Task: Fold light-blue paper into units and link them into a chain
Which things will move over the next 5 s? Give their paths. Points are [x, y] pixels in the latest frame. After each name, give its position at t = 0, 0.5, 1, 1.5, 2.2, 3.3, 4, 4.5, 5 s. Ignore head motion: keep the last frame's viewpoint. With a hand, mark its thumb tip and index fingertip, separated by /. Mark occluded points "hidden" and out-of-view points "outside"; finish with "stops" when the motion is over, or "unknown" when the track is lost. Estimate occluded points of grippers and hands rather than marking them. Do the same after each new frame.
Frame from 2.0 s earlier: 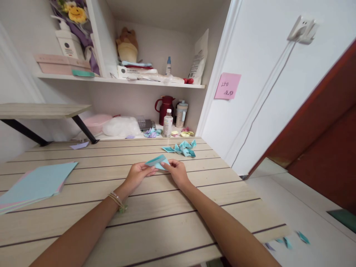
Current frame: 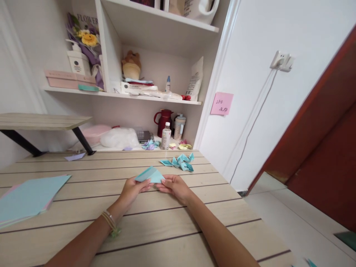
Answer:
light-blue folded origami paper: [151, 175] [151, 172] [156, 175] [158, 173] [158, 173] [159, 174] [156, 176] stops
left hand: [151, 180]/[150, 178] [148, 177]/[150, 175] [153, 184]/[152, 169] [155, 184]/[156, 177] [153, 181]/[150, 173] [153, 181]/[150, 172] [156, 186]/[155, 183] [158, 191]/[157, 190] [157, 186]/[156, 186]
right hand: [161, 180]/[159, 180] [160, 181]/[160, 173] [160, 186]/[156, 177] [162, 179]/[164, 180] [162, 180]/[168, 183] [162, 178]/[166, 181] [160, 183]/[165, 178] [160, 182]/[166, 174] [159, 184]/[165, 168]

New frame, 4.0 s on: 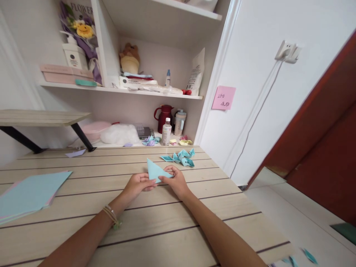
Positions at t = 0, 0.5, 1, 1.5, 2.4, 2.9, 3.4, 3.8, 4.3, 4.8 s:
light-blue folded origami paper: [156, 171] [156, 174] [155, 172] [155, 172] [158, 171] [157, 172] [161, 180] [162, 190] [156, 174] [161, 176]
left hand: [157, 181]/[156, 179] [159, 187]/[158, 186] [158, 182]/[157, 182] [159, 183]/[158, 182] [153, 175]/[152, 182] [151, 175]/[151, 182] [155, 177]/[157, 186] [156, 181]/[158, 184] [151, 174]/[151, 176] [157, 181]/[156, 182]
right hand: [161, 178]/[166, 173] [161, 178]/[166, 170] [160, 179]/[166, 164] [160, 178]/[166, 166] [165, 173]/[163, 175] [164, 175]/[161, 172] [162, 181]/[158, 182] [164, 182]/[157, 180] [164, 174]/[164, 164] [163, 174]/[169, 161]

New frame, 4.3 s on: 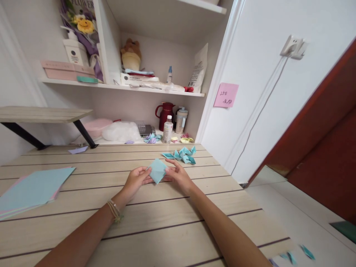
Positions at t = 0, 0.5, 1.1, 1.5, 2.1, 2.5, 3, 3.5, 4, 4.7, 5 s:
light-blue folded origami paper: [158, 171] [163, 172] [161, 177] [161, 179] [165, 182] [165, 181] [161, 186] [160, 184] stops
left hand: [153, 171]/[153, 172] [159, 178]/[158, 178] [157, 175]/[155, 174] [156, 172]/[154, 174] [162, 188]/[167, 177] [166, 201]/[171, 182] [167, 207]/[172, 192] [162, 194]/[168, 192] [153, 177]/[155, 173] [154, 180]/[157, 173] [159, 188]/[158, 175]
right hand: [166, 170]/[165, 160] [165, 170]/[170, 158] [164, 174]/[166, 161] [162, 175]/[164, 166] [167, 173]/[167, 175] [167, 172]/[165, 162] [161, 178]/[158, 167] [162, 183]/[157, 169] [164, 195]/[161, 180] [163, 188]/[162, 188] [163, 186]/[159, 179]

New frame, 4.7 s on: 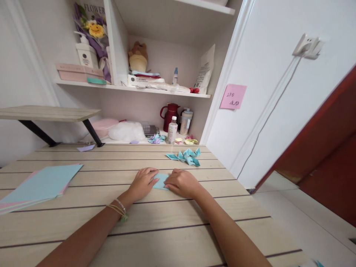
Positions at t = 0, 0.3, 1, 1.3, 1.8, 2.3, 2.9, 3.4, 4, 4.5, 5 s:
left hand: [158, 180]/[161, 173] [162, 188]/[162, 175] [159, 182]/[159, 176] [158, 176]/[157, 174] [157, 172]/[155, 170] [157, 172]/[159, 171] [160, 176]/[161, 171] [161, 178]/[162, 179] [163, 182]/[165, 180] [161, 181]/[164, 177] [161, 179]/[161, 179]
right hand: [167, 189]/[165, 188] [167, 186]/[163, 179] [167, 182]/[168, 179] [167, 176]/[170, 174] [168, 175]/[170, 170] [170, 172]/[169, 172] [170, 173]/[171, 170] [167, 177]/[168, 169] [165, 178]/[166, 169] [174, 168]/[170, 167] [172, 170]/[171, 168]

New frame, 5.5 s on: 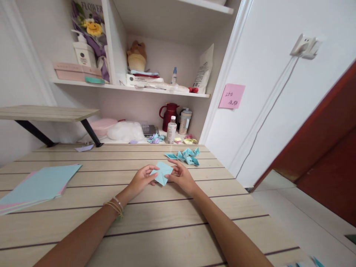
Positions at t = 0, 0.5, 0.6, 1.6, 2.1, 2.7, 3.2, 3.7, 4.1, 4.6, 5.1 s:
light-blue folded origami paper: [162, 173] [161, 175] [162, 176] [166, 188] [166, 183] [162, 175] [164, 172] [163, 172] [166, 173] [167, 170] [165, 170]
left hand: [159, 175]/[158, 171] [161, 184]/[159, 171] [161, 185]/[160, 172] [162, 183]/[160, 173] [162, 181]/[162, 177] [159, 175]/[158, 173] [157, 173]/[157, 170] [158, 174]/[158, 171] [159, 177]/[160, 172] [161, 177]/[161, 174] [157, 171]/[158, 173]
right hand: [168, 177]/[168, 163] [168, 176]/[164, 169] [167, 179]/[163, 171] [163, 178]/[165, 177] [165, 178]/[167, 177] [166, 176]/[167, 172] [170, 172]/[170, 170] [169, 175]/[169, 171] [168, 179]/[168, 173] [166, 174]/[168, 172] [165, 175]/[167, 176]

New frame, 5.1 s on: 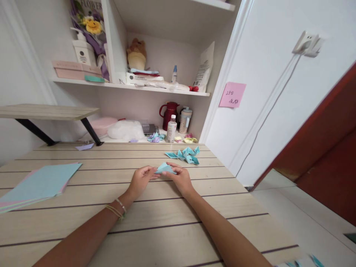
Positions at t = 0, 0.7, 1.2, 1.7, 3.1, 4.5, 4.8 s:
light-blue folded origami paper: [165, 168] [161, 164] [163, 168] [163, 167] [164, 173] [161, 179] [158, 172]
left hand: [157, 170]/[158, 172] [153, 167]/[151, 166] [154, 167]/[152, 168] [156, 169]/[156, 171] [163, 180]/[162, 181] [160, 173]/[159, 173] [155, 169]/[154, 169]
right hand: [165, 174]/[167, 174] [169, 172]/[170, 160] [171, 169]/[167, 165] [167, 175]/[168, 172] [163, 177]/[167, 169] [164, 173]/[163, 169] [165, 173]/[162, 167]

